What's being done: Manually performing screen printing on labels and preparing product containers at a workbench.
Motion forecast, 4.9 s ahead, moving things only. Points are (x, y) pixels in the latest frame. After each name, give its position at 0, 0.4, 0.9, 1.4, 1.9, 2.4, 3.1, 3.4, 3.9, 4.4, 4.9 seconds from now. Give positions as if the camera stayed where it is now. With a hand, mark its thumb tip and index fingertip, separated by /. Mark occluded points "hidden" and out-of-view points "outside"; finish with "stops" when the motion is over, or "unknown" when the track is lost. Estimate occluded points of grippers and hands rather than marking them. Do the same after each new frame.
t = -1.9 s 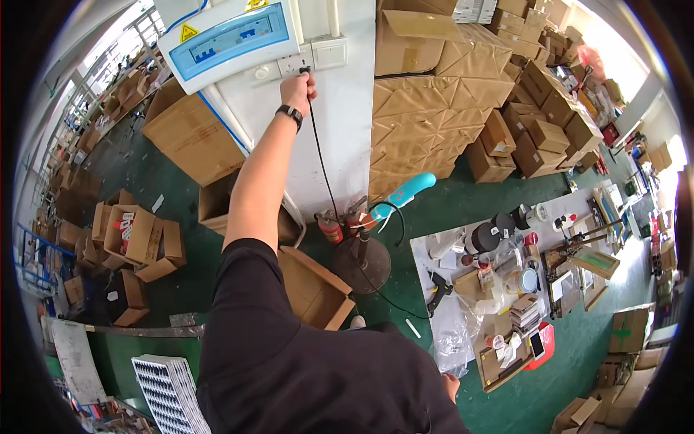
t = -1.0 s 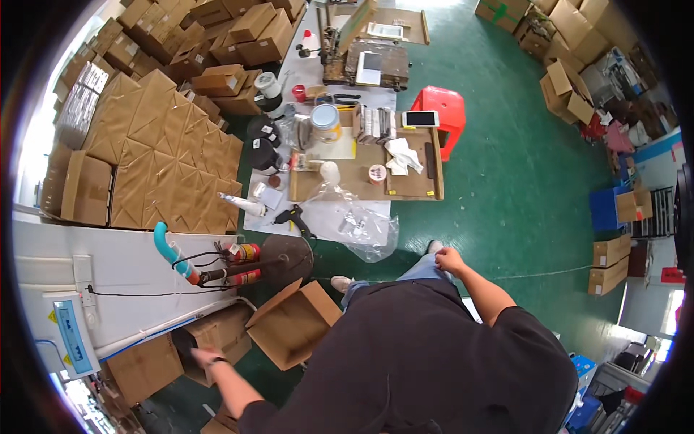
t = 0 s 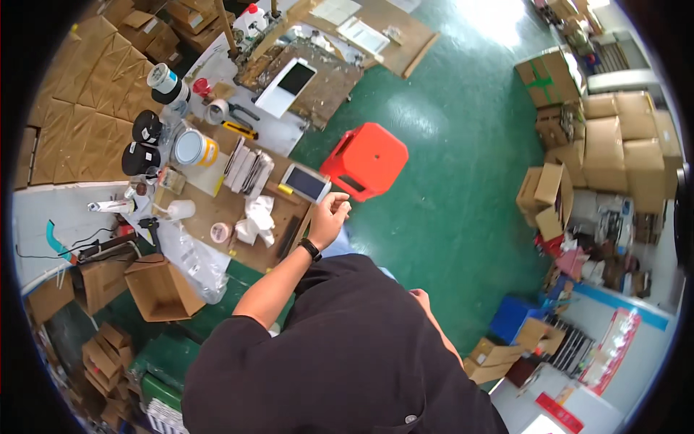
wooden screen printing frame with green mesh: (278, 33) (278, 33) (278, 33) (278, 33) (278, 33) (307, 21) (310, 70) (311, 70) (307, 73) (311, 68) (311, 67)
small wooden squeegee: (394, 35) (394, 35) (394, 35) (403, 31) (419, 15) (398, 6) (378, 8) (407, 22) (405, 25) stops
long flat wooden strip: hidden (338, 48) (338, 48) (338, 48) (338, 48) (338, 48) (338, 48) (338, 48) (338, 48) (352, 38) (368, 28)
left hand: (350, 209)/(352, 203) (326, 145)/(325, 140) (359, 93)/(353, 90) (359, 97)/(359, 88) (320, 78)/(311, 65) (284, 54)/(269, 43) (333, 111)/(317, 104) (336, 111)/(315, 104) (320, 112)/(299, 109) (334, 111)/(312, 110) (335, 106)/(313, 103)
right hand: (416, 294)/(413, 294) (439, 165)/(437, 164) (404, 53)/(406, 41) (403, 42)/(408, 33) (423, 23)/(425, 10) (407, 13)/(404, 6) (391, 11)/(386, 8) (419, 24)/(416, 23) (392, 31)/(389, 24) (343, 52)/(343, 47) (369, 29)/(363, 25)

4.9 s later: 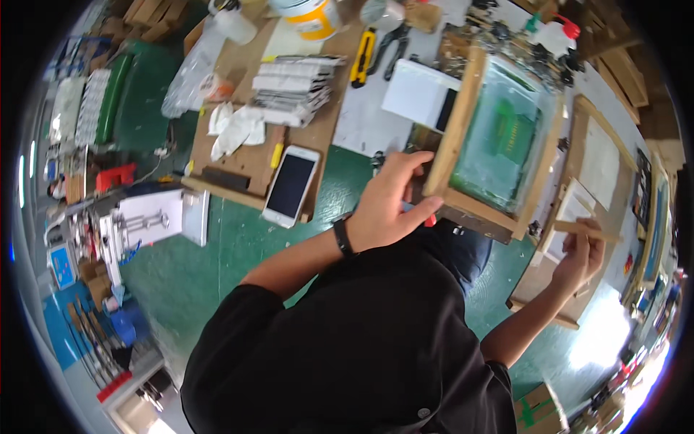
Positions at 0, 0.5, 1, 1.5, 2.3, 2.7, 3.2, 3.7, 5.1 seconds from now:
long flat wooden strip: (586, 231) (587, 240) (490, 245) (478, 249) (461, 225) (457, 227) stops
left hand: (433, 204)/(430, 161) (438, 224)/(445, 176) (440, 223)/(458, 185) (437, 222)/(451, 173) (440, 215)/(452, 179) stops
right hand: (583, 231)/(587, 219) (588, 238)/(588, 231) (482, 252)/(488, 241) (473, 255)/(474, 244) (458, 226)/(456, 211) (476, 227)/(480, 198) (511, 166)/(504, 143) (510, 154)/(505, 130) (452, 225)/(459, 217)

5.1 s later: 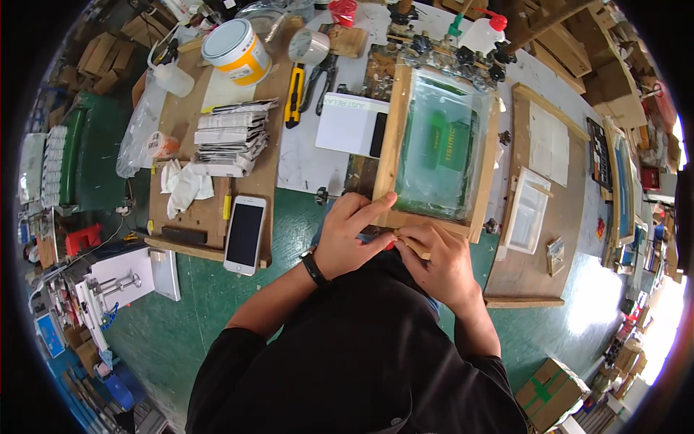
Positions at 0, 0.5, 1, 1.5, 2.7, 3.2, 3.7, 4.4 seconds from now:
wooden screen printing frame with green mesh: (439, 150) (436, 150) (440, 153) (444, 150) (444, 151) (449, 151) (423, 141) (358, 145)
long flat wooden strip: (413, 245) (396, 248) (369, 235) (368, 229) (508, 167) (502, 178) (496, 189) (496, 189)
left hand: (389, 235)/(395, 199) (379, 238)/(389, 203) (361, 227)/(370, 192) (360, 223)/(368, 186) (369, 237)/(349, 183) (370, 232)/(345, 178) (318, 205)/(300, 175) (249, 168)/(252, 162)
right hand: (405, 243)/(409, 235) (401, 240)/(405, 231) (388, 238)/(395, 233) (389, 237)/(395, 232) (498, 185)/(502, 193) (509, 184)/(513, 183) (607, 209)/(603, 206) (620, 208)/(615, 205)

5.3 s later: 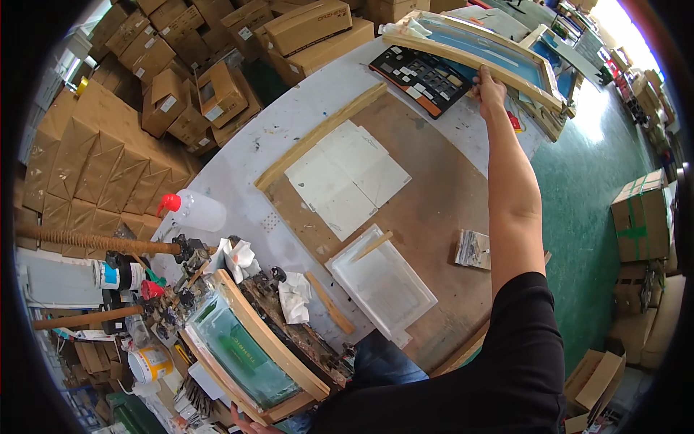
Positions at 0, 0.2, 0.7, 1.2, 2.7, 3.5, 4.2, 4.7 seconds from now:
wooden screen printing frame with blue mesh: (477, 54) (478, 56) (470, 97) stops
left hand: (242, 421)/(232, 404) (245, 421)/(235, 403) (265, 416)/(238, 403) outside (114, 400)/(106, 401) outside outside outside/(143, 429)
right hand: (485, 66)/(478, 73) (487, 67)/(479, 75) (499, 82)/(488, 79) (474, 186)/(459, 172) (459, 232)/(450, 204) (177, 371)/(165, 358) (141, 410)/(135, 408) (135, 405)/(131, 402)

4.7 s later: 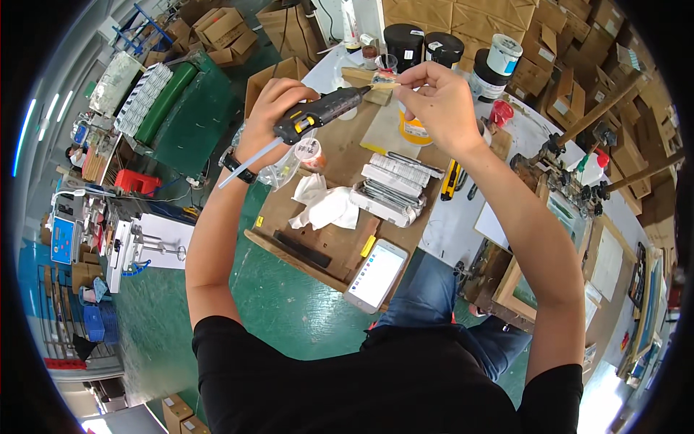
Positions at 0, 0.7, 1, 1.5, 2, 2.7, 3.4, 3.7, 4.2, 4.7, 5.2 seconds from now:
black hot glue gun: (319, 112) (317, 112) (320, 113) (340, 122) (367, 142) stops
small thin wooden stick: (386, 85) (387, 87) (393, 77) (500, 166) (568, 259) (504, 336) (499, 330) (494, 330) (525, 330) stops
left hand: (310, 123)/(315, 102) (307, 121)/(311, 105) (307, 120)/(313, 104) (322, 128)/(336, 118) (344, 135)/(356, 124) (488, 327)/(491, 323) (499, 331)/(506, 329) (494, 331)/(501, 331) (495, 314)/(503, 316) (495, 311)/(504, 314) (499, 311)/(519, 294)
right hand: (402, 95)/(401, 88) (403, 97)/(402, 91) (414, 89)/(415, 84) (529, 168)/(527, 163) (582, 270)/(585, 268) (508, 346)/(510, 344) (499, 336)/(507, 334) (497, 337)/(505, 332) (529, 336)/(537, 331) (535, 328)/(556, 317) (530, 330)/(555, 316)

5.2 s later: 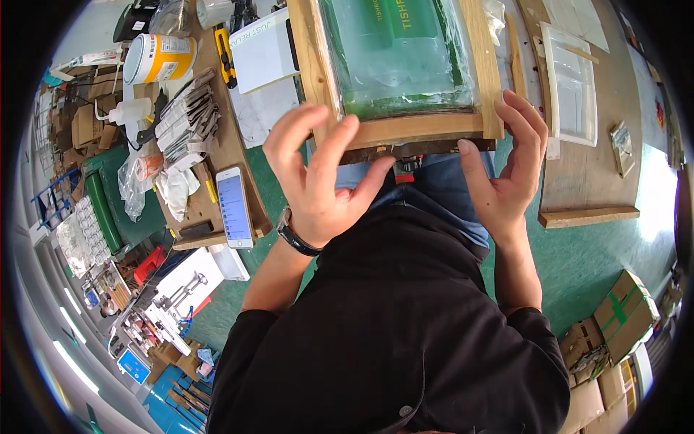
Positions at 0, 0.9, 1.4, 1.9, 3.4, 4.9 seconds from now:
wooden screen printing frame with green mesh: (397, 46) (393, 32) (394, 38) (394, 38) hidden (395, 40)
left hand: (374, 151)/(353, 118) (380, 151)/(309, 97) (385, 149)/(314, 93) (390, 153)/(315, 95) unknown
right hand: (468, 146)/(496, 104) (470, 150)/(495, 111) (476, 144)/(502, 105) (479, 144)/(504, 105) (424, 17)/outside (417, 149)/(458, 52)

